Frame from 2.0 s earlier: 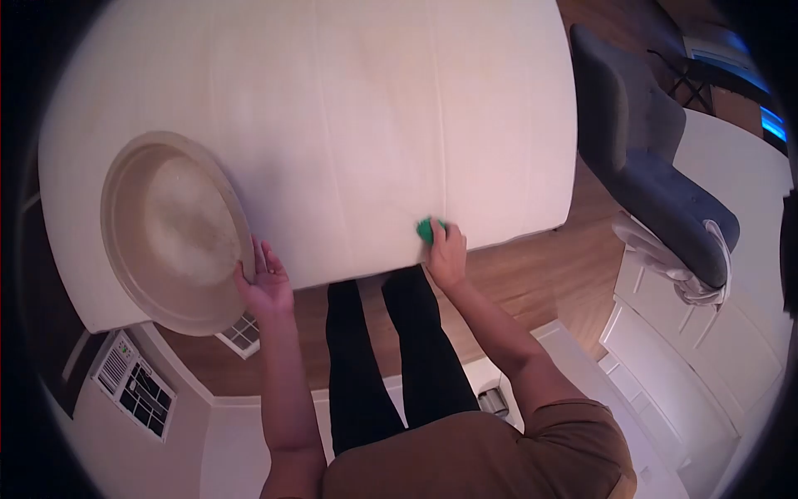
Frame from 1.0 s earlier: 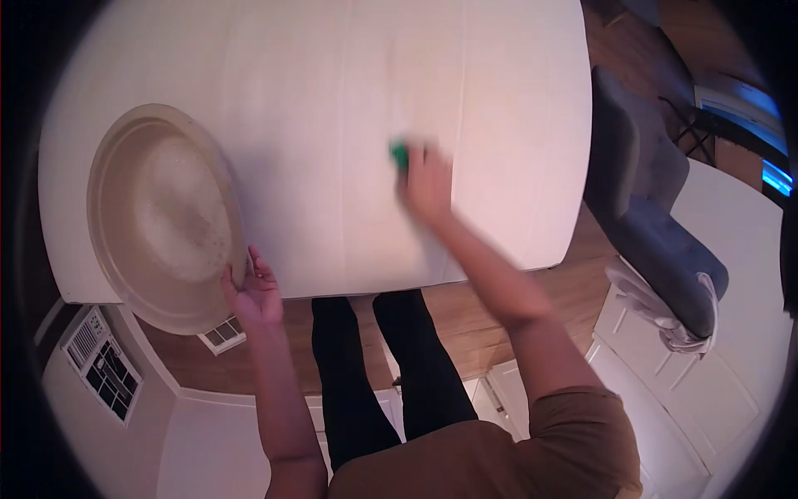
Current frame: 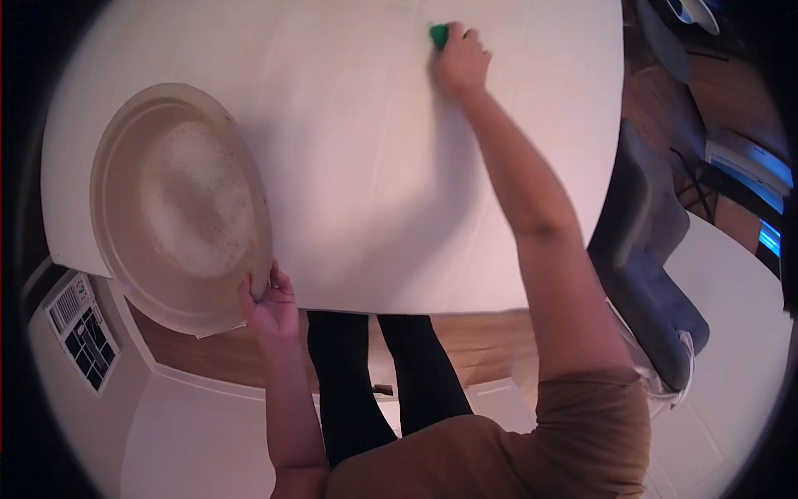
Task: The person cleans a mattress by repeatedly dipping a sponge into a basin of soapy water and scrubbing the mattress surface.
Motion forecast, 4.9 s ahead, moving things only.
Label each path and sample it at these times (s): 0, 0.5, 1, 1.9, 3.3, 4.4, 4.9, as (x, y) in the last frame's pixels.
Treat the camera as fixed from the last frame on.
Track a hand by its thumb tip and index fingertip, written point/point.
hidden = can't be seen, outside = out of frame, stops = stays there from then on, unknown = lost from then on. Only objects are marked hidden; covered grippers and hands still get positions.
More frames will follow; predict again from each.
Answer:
beige plastic basin: (181, 210) (187, 217) (193, 230) (176, 199) (110, 293) (97, 179) (99, 177)
green scrubbing sponge: (441, 36) (387, 116) (441, 145) (444, 315) (93, 326) (223, 113) (227, 150)
left hand: (245, 277)/(254, 258) (240, 273)/(256, 253) (240, 270)/(260, 253) (201, 290)/(200, 278) (127, 368)/(129, 354) (93, 262)/(96, 251) (96, 261)/(99, 252)
right hand: (446, 47)/(450, 34) (385, 141)/(387, 120) (436, 166)/(435, 151) (452, 323)/(447, 299) (106, 335)/(92, 317) (227, 124)/(224, 102) (232, 163)/(231, 140)

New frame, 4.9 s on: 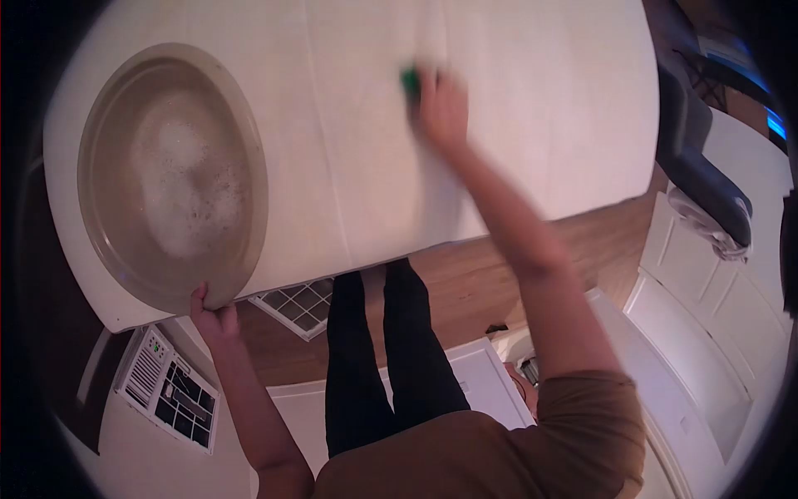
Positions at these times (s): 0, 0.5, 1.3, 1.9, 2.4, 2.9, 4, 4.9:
beige plastic basin: (173, 178) (176, 177) (178, 197) (175, 193) (171, 189) (175, 183) (184, 197) (177, 191)
green scrubbing sponge: (413, 84) (366, 111) (226, 33) (148, 190) (356, 218) (350, 248) (370, 202) (376, 222)
left hand: (200, 286)/(197, 274) (204, 283)/(203, 270) (224, 273)/(222, 260) (230, 267)/(227, 253) (220, 276)/(221, 260) (221, 273)/(224, 263) (210, 274)/(214, 259) (247, 272)/(263, 244)
right hand: (421, 96)/(420, 72) (374, 119)/(368, 93) (209, 51)/(203, 16) (171, 189)/(148, 179) (368, 226)/(358, 197) (361, 257)/(347, 235) (384, 208)/(363, 191) (387, 230)/(369, 210)

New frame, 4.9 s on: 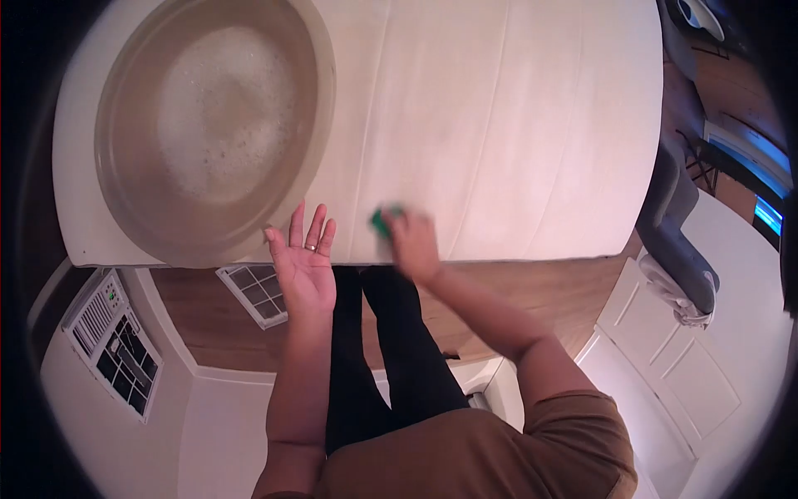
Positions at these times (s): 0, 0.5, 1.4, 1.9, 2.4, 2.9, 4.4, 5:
beige plastic basin: (216, 126) (215, 116) (217, 110) (222, 105) (217, 104) (208, 113) (155, 104) (175, 96)
green scrubbing sponge: (385, 222) (368, 197) (410, 17) (442, 36) (461, 35) (368, 102) (129, 135) outside
left hand: (264, 232)/(284, 210) (263, 223)/(271, 202) (265, 217)/(281, 204) (260, 222)/(273, 201) (262, 226)/(267, 204) (216, 232)/(221, 216) (139, 212)/(146, 194) (133, 209)/(141, 199)
right hand: (393, 233)/(382, 209) (376, 205)/(369, 183) (418, 24)/(421, 11) (451, 44)/(449, 29) (468, 43)/(464, 29) (380, 107)/(367, 93) (141, 161)/(131, 116) outside

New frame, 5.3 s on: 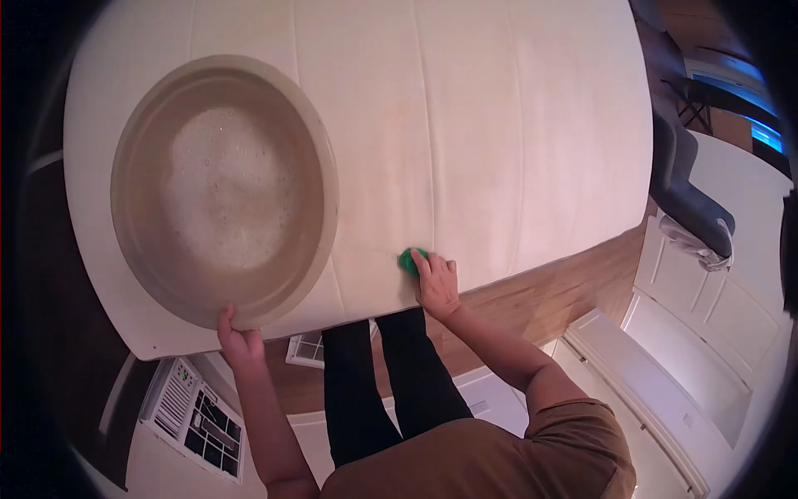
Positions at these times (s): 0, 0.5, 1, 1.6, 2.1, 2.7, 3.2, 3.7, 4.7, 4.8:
beige plastic basin: (224, 192) (210, 173) (214, 170) (203, 174) (196, 180) (187, 160) (186, 161) (186, 164) (189, 190) (188, 190)
green scrubbing sponge: (411, 261) (407, 233) (387, 88) (175, 102) (186, 172) (320, 194) (327, 255) (338, 289) (323, 308) (318, 291)
left hand: (225, 306)/(225, 292) (217, 285)/(215, 271) (218, 277)/(218, 266) (228, 277)/(224, 263) (228, 277)/(225, 265) (189, 265)/(190, 253) (183, 261)/(185, 251) stops
right hand: (417, 256)/(415, 230) (413, 241)/(414, 217) (391, 104)/(397, 81) (197, 116)/(166, 82) (206, 175)/(184, 157) (328, 201)/(314, 177) (338, 252)/(325, 233) (347, 281)/(333, 264) (335, 313)/(321, 298) (332, 296)/(315, 284)

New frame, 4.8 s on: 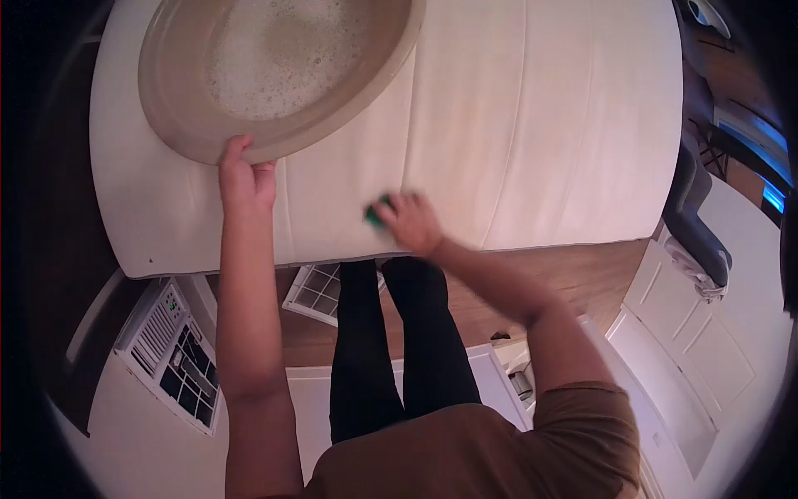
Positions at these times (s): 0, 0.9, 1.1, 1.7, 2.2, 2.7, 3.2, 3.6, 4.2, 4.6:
beige plastic basin: (281, 60) (250, 119) (250, 124) (253, 123) (259, 121) (257, 123) (255, 123) (249, 127) stops
green scrubbing sponge: (378, 212) (234, 109) (245, 115) (417, 218) (431, 85) (440, 4) (468, 37) (460, 185) (486, 95) (457, 206)
left hand: (243, 132)/(241, 123) (263, 228)/(259, 211) (265, 234)/(263, 218) (262, 235)/(258, 218) (258, 240)/(254, 225) stops
right hand: (392, 220)/(377, 204) (264, 121)/(243, 83) (265, 120)/(256, 99) (409, 229)/(426, 188) (461, 8)/outside (448, 18)/(453, 3) (470, 49)/(478, 33) (463, 196)/(471, 170) (485, 105)/(497, 85) (458, 212)/(466, 184)

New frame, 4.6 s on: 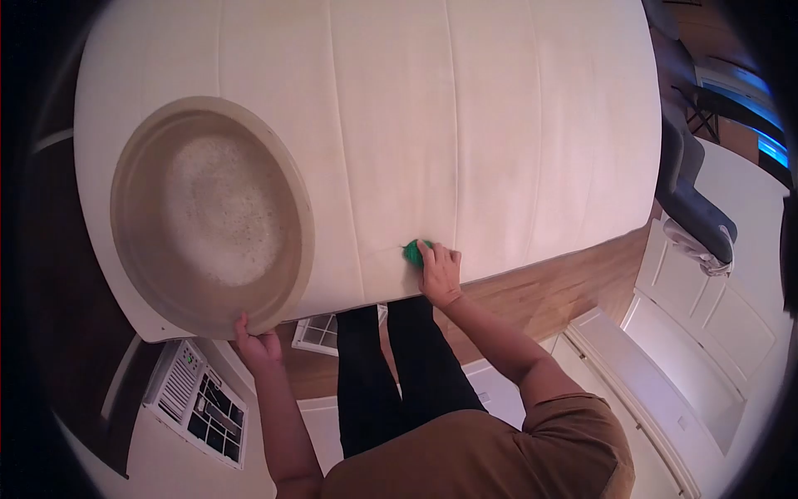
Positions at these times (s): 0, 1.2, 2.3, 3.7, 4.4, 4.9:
beige plastic basin: (212, 218) (191, 206) (197, 217) (225, 262) (289, 259) hidden
green scrubbing sponge: (415, 252) (345, 223) (315, 271) (226, 222) (469, 275) (481, 264)
left hand: (240, 314)/(237, 301) (209, 290)/(207, 279) (209, 285)/(204, 273) (252, 310)/(248, 296) (287, 373)/(273, 359) (381, 355)/(368, 347)
right hand: (418, 256)/(420, 230) (356, 228)/(350, 208) (323, 275)/(311, 270) (239, 226)/(227, 208) (474, 274)/(457, 266) (487, 265)/(473, 262)

